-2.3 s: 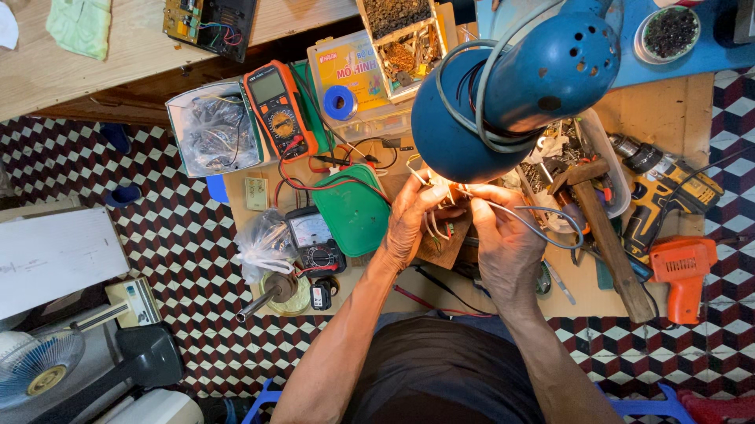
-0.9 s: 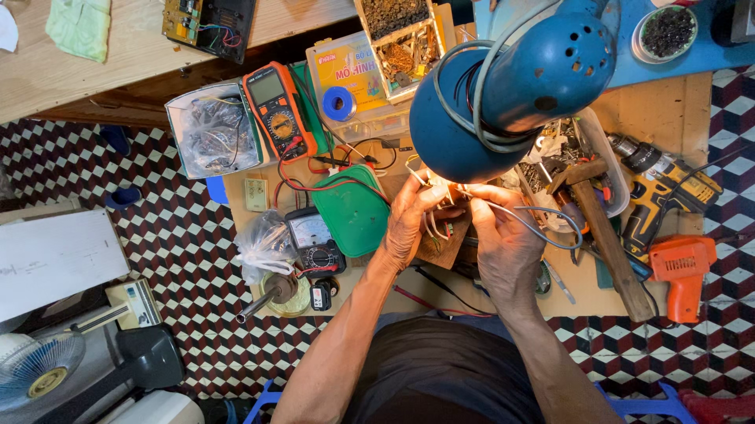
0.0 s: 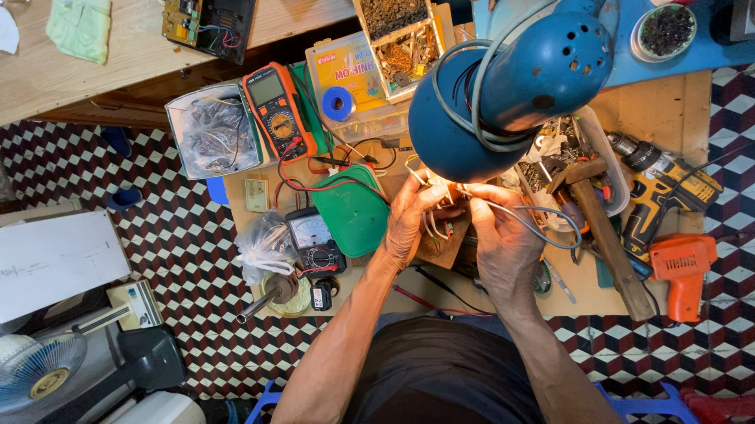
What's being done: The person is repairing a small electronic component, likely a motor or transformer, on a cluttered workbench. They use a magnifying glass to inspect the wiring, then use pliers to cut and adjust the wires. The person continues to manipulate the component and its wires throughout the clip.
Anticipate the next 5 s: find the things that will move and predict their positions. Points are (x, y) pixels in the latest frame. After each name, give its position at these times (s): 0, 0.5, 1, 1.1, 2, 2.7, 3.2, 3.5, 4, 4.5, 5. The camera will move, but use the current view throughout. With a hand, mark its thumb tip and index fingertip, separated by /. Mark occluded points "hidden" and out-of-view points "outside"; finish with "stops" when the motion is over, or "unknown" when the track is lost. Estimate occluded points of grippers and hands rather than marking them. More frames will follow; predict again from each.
looped gray wire: (532, 226) (531, 227) (531, 227) (531, 227) (531, 228) (531, 234) (525, 252) hidden hidden hidden hidden
left hand: (437, 187)/(445, 171) (436, 187)/(445, 168) (436, 186)/(446, 169) (436, 186)/(446, 169) (437, 187)/(447, 170) (434, 189)/(442, 176) (431, 215)/(429, 182) (429, 214)/(431, 184) (429, 213)/(433, 187) (432, 207)/(437, 181) (426, 215)/(435, 189)
right hand: (478, 207)/(476, 191) (477, 207)/(475, 191) (477, 209)/(476, 195) (478, 209)/(476, 194) (479, 209)/(478, 194) (479, 213)/(475, 203) (519, 270)/(512, 280) (517, 266)/(532, 243) (536, 268)/(562, 225) (535, 274)/(555, 230) (533, 272)/(548, 232)

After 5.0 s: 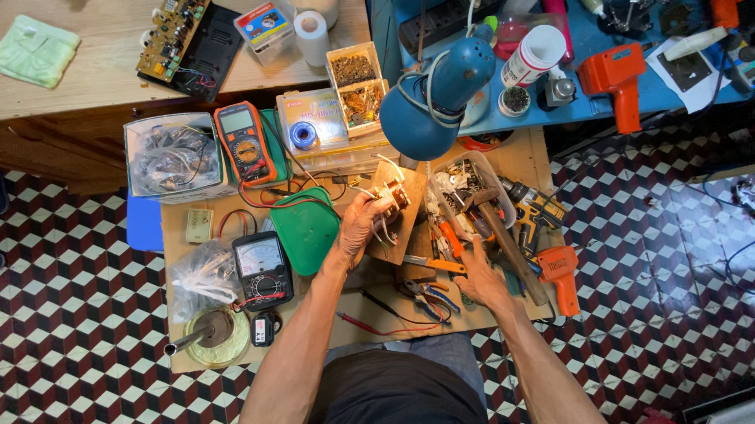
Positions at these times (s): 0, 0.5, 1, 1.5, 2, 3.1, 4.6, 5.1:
small transformer with white wire leads: (393, 198) (392, 196) (390, 197) (380, 199) (371, 213) (402, 238) (408, 216) (408, 215)
left hand: (385, 199)/(386, 191) (385, 199)/(387, 189) (380, 199)/(383, 187) (365, 195)/(377, 192) (349, 205)/(387, 194) (379, 238)/(413, 229) (399, 218)/(389, 195) (396, 220)/(390, 199)
right hand: (457, 282)/(462, 250) (459, 278)/(460, 244) (458, 279)/(460, 250) (458, 282)/(459, 251) (460, 282)/(462, 252) (461, 260)/(457, 233) (428, 199)/(420, 198) (430, 197)/(424, 195)

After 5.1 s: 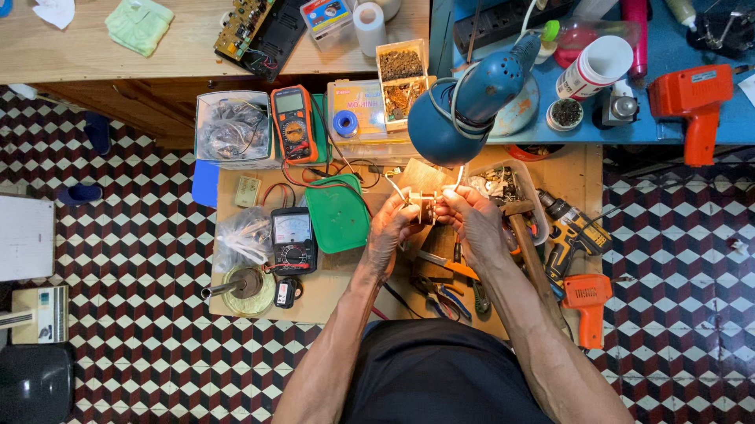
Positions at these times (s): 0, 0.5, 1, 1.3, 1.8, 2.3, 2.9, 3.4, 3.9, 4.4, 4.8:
small transformer with white wire leads: (425, 207) (421, 206) (412, 192) (410, 189) (408, 185) (407, 185) (410, 192) (412, 196) (416, 196) (420, 191) (417, 183)
left hand: (412, 209)/(411, 189) (418, 208)/(402, 189) (423, 200)/(392, 188) (426, 198)/(392, 182) (422, 197)/(391, 178) (421, 195)/(388, 179) (413, 193)/(400, 176) (410, 192)/(415, 191) (406, 185)/(424, 195) (416, 184)/(423, 187) (429, 188)/(406, 172)
right hand: (449, 193)/(444, 191) (443, 201)/(441, 196) (433, 195)/(434, 191) (432, 188)/(434, 183) (434, 189)/(435, 184) (432, 191)/(438, 187) (431, 190)/(430, 189) (426, 187)/(425, 184) (430, 187)/(427, 181) (437, 186)/(434, 181) (440, 191)/(440, 188)

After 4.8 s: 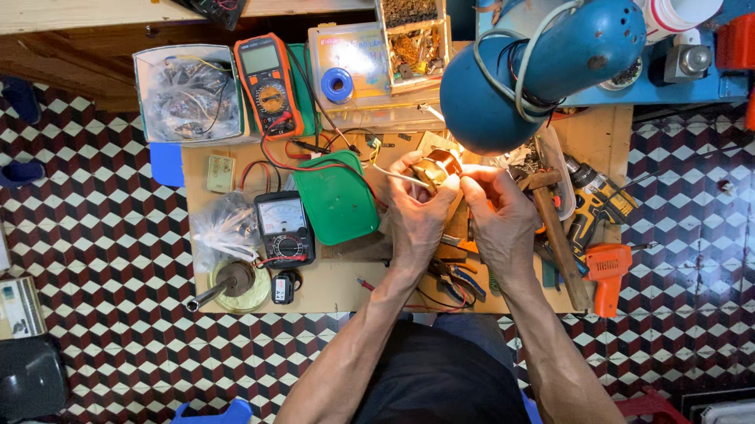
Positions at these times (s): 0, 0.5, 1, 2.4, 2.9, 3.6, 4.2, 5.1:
small transformer with white wire leads: (438, 170) (449, 164) (426, 184) (437, 172) (452, 165) (446, 157) (436, 165) (435, 166)
black magnifying glass with stand: hidden hidden outside hidden (568, 203) (513, 173) (476, 156) (476, 157)
left hand: (454, 178)/(422, 152) (434, 162)/(440, 154) (423, 183)/(422, 174) (436, 176)/(423, 156) (444, 159)/(446, 154) (444, 146)/(449, 141) (434, 156)/(436, 146) (436, 163)/(429, 149)
right hand: (468, 183)/(467, 176) (512, 182)/(509, 171) outside unknown

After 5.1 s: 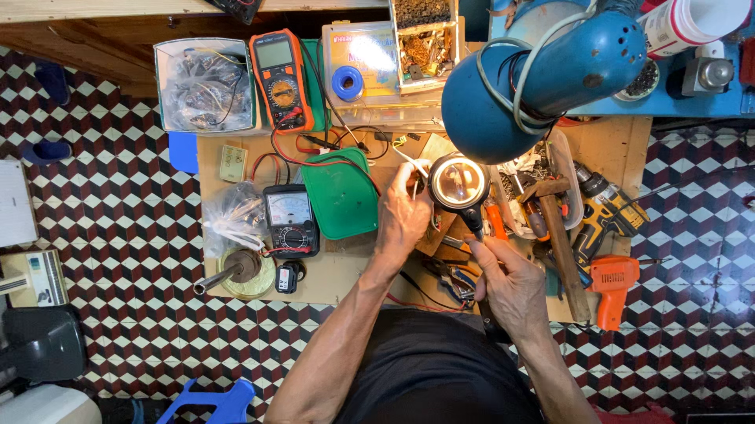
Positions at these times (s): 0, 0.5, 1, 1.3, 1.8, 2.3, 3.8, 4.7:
left hand: (433, 181)/(427, 167) (422, 193)/(404, 177) (446, 197)/(428, 171) (454, 197)/(434, 166) (453, 194)/(428, 164) (453, 192)/(433, 163) (445, 191)/(428, 162) (438, 191)/(428, 164)

